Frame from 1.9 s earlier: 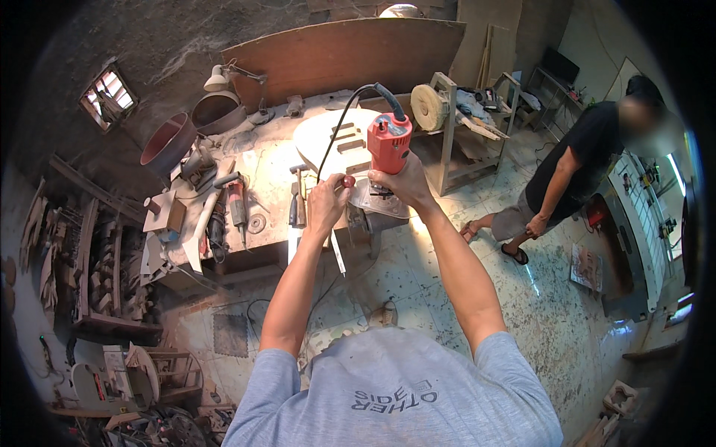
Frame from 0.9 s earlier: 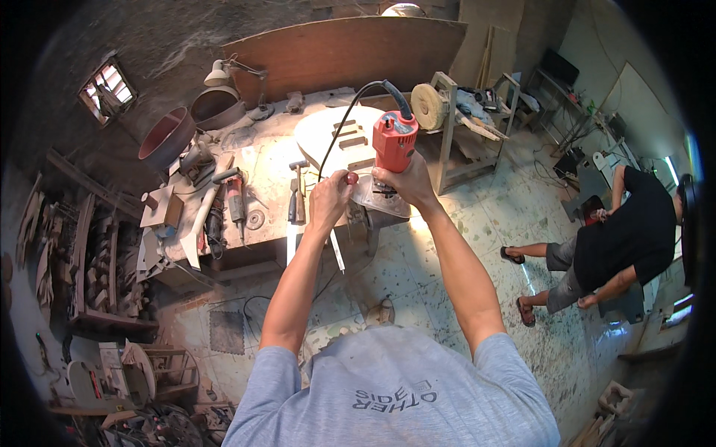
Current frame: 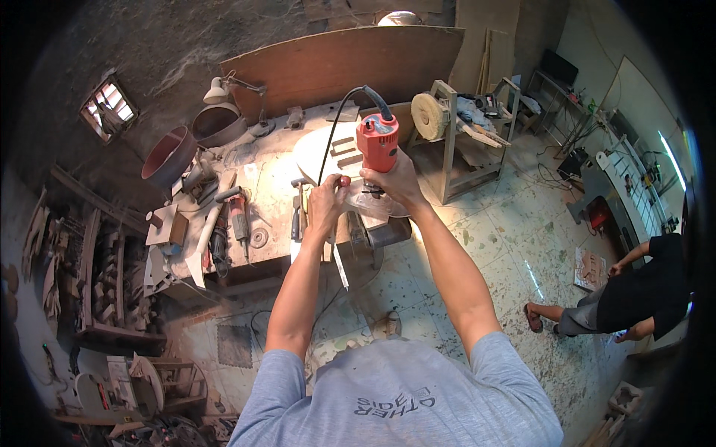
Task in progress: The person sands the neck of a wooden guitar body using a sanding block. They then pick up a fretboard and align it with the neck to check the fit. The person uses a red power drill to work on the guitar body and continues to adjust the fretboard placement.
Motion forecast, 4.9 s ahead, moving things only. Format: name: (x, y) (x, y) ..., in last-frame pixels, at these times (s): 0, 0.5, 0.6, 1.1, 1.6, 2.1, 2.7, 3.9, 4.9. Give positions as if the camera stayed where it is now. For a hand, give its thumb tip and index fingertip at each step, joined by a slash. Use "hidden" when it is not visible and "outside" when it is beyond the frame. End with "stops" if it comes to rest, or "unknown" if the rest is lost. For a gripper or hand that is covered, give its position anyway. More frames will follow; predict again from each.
red handheld power router: (378, 155) (374, 151) (373, 153) (381, 161) (385, 166) (389, 170) (393, 171) (381, 155) (384, 163)
left hand: (346, 187)/(341, 178) (344, 185)/(339, 175) (344, 185)/(338, 175) (348, 192)/(343, 184) (351, 198)/(345, 188) (352, 203)/(347, 192) (353, 206)/(349, 195) (347, 186)/(343, 176) (350, 193)/(345, 184)
right hand: (363, 173)/(371, 152) (361, 170)/(370, 150) (361, 170)/(370, 152) (367, 179)/(375, 157) (369, 186)/(377, 164) (372, 192)/(380, 172) unknown

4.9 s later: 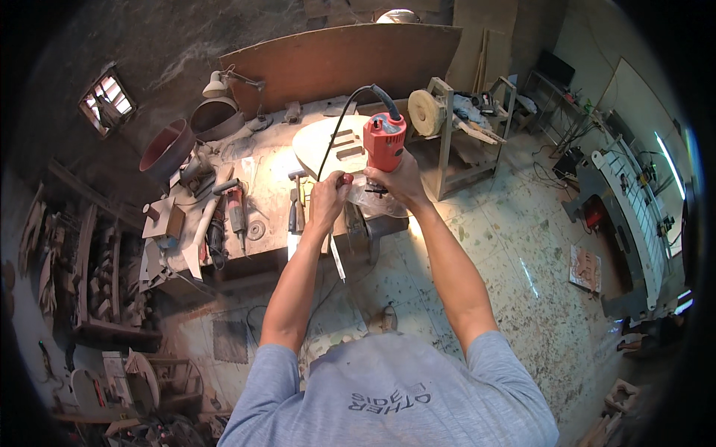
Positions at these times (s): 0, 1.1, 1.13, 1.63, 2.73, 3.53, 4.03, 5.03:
red handheld power router: (383, 154) (398, 152) (391, 146) (298, 156) (236, 239) (274, 223) (267, 215) (262, 208)
wooden guitar neck with dark fretboard: (206, 218) (206, 218) (206, 218) (206, 218) (206, 218) (206, 218) (215, 213) (199, 273)
left hand: (349, 184)/(344, 175) (344, 191)/(339, 177) (339, 188)/(334, 173) (225, 170)/(228, 165) (241, 328)/(252, 341) (193, 274)/(184, 273) (209, 263)/(196, 263) (260, 366)/(250, 362)
right hand: (367, 171)/(376, 153) (372, 176)/(381, 158) (369, 172)/(379, 153) (306, 178)/(305, 142) (251, 223)/(230, 223) (278, 223)/(278, 222) (268, 225)/(265, 224) (233, 326)/(239, 281)

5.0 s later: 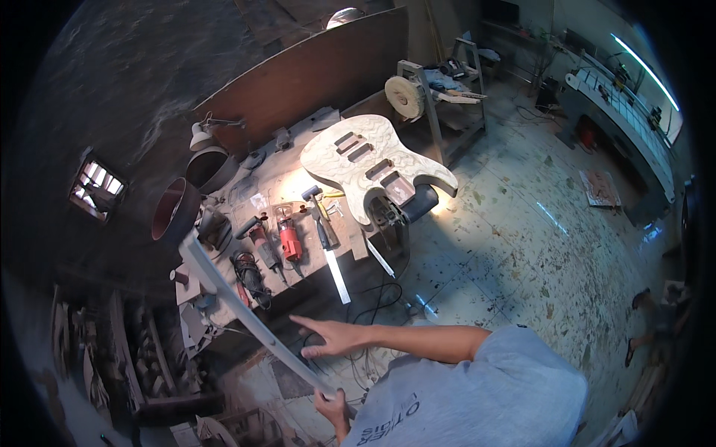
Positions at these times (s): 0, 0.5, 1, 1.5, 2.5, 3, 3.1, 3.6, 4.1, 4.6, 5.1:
wooden guitar neck with dark fretboard: (248, 322) (461, 208) (543, 188) (487, 196) (442, 233) (437, 236) (436, 237) (436, 237) (440, 237) stops
left hand: (339, 389)/(327, 389) (422, 295)/(408, 273) (405, 213)/(386, 189) (411, 215)/(397, 194) (374, 175)/(377, 173) (379, 175)/(377, 174) (379, 177)/(376, 175) (381, 176)/(378, 174) (387, 177)/(384, 173) stops
right hand: (306, 357)/(294, 313) (455, 227)/(446, 202) (536, 206)/(534, 193) (499, 229)/(506, 191) (448, 263)/(453, 230) (443, 269)/(449, 232) (443, 269)/(449, 232) (445, 271)/(448, 232) stops

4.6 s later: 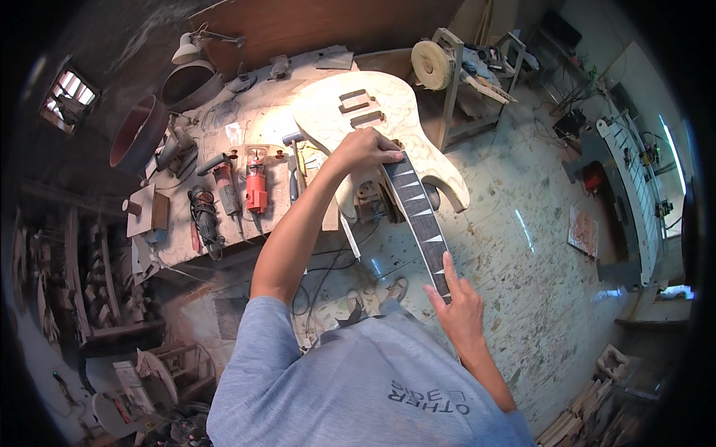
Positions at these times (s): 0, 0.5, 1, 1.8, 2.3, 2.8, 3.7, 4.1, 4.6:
wooden guitar neck with dark fretboard: (433, 247) (434, 246) (434, 246) (418, 255) (420, 257) (417, 255) (430, 281) (437, 288) (455, 291)
left hand: (399, 157)/(397, 150) (401, 157)/(400, 149) (402, 165)/(398, 153) (369, 185)/(387, 162) (364, 196)/(388, 164) (370, 209)/(390, 160) (395, 294)/(387, 276) (452, 365)/(459, 363) (464, 354)/(468, 351)
right hand: (428, 292)/(448, 254) (427, 293)/(449, 254) (429, 291)/(448, 250) (418, 303)/(434, 253) (423, 301)/(438, 251) (421, 301)/(436, 249) (416, 277)/(430, 230) (417, 265)/(425, 221) (454, 263)/(458, 223)

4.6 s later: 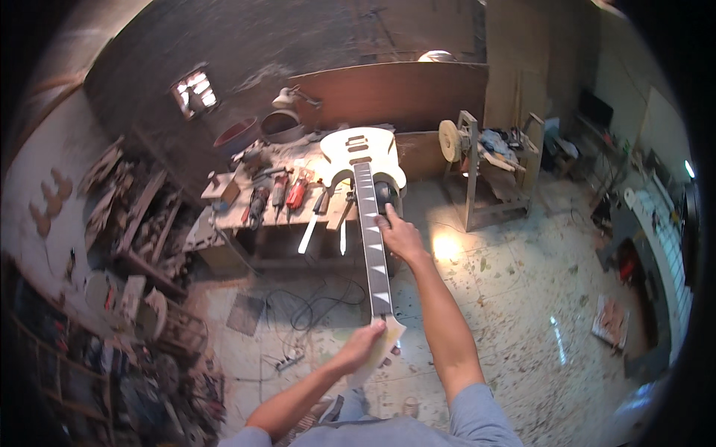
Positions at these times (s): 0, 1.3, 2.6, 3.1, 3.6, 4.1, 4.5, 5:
left hand: (381, 321)/(394, 335) (378, 297)/(388, 304) (377, 290)/(388, 297) (378, 291)/(388, 297) (377, 290)/(388, 297) (378, 291)/(388, 298) (378, 293)/(388, 300) (374, 305)/(386, 315)
right hand: (374, 222)/(390, 206) (440, 280)/(437, 281) (459, 282)/(450, 276) (452, 282)/(443, 277) (448, 280)/(441, 275) (450, 281)/(440, 276) (441, 276)/(433, 275) (397, 253)/(396, 260)

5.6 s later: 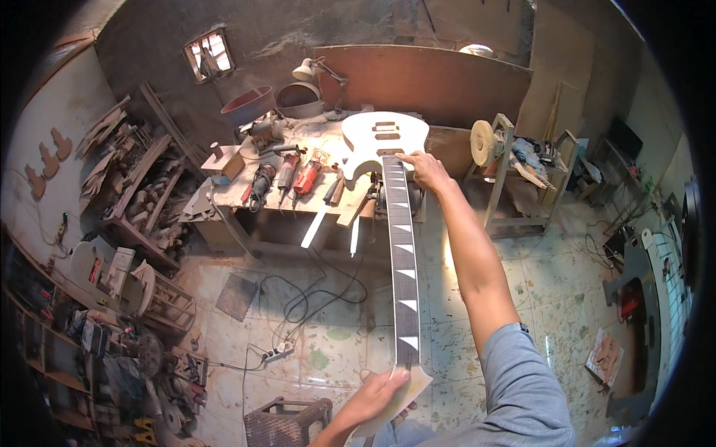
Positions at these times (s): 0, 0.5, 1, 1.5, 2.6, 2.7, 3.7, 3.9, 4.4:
wooden guitar neck with dark fretboard: (404, 263) (403, 257) (407, 262) (415, 257) (404, 248) stops
left hand: (403, 373)/(412, 383) (404, 380)/(415, 392) (411, 374)/(421, 386) (420, 372)/(431, 378) (402, 388)/(417, 375) (400, 391)/(415, 374) (408, 386)/(418, 376) (407, 399)/(420, 382) (404, 400)/(416, 382)
right hand: (420, 169)/(399, 159) (415, 166)/(396, 155) (414, 163)/(397, 152) (424, 163)/(400, 152) (409, 164)/(399, 156) (409, 164)/(399, 156) (418, 164)/(406, 143) (416, 162)/(411, 141) (415, 163)/(408, 148)

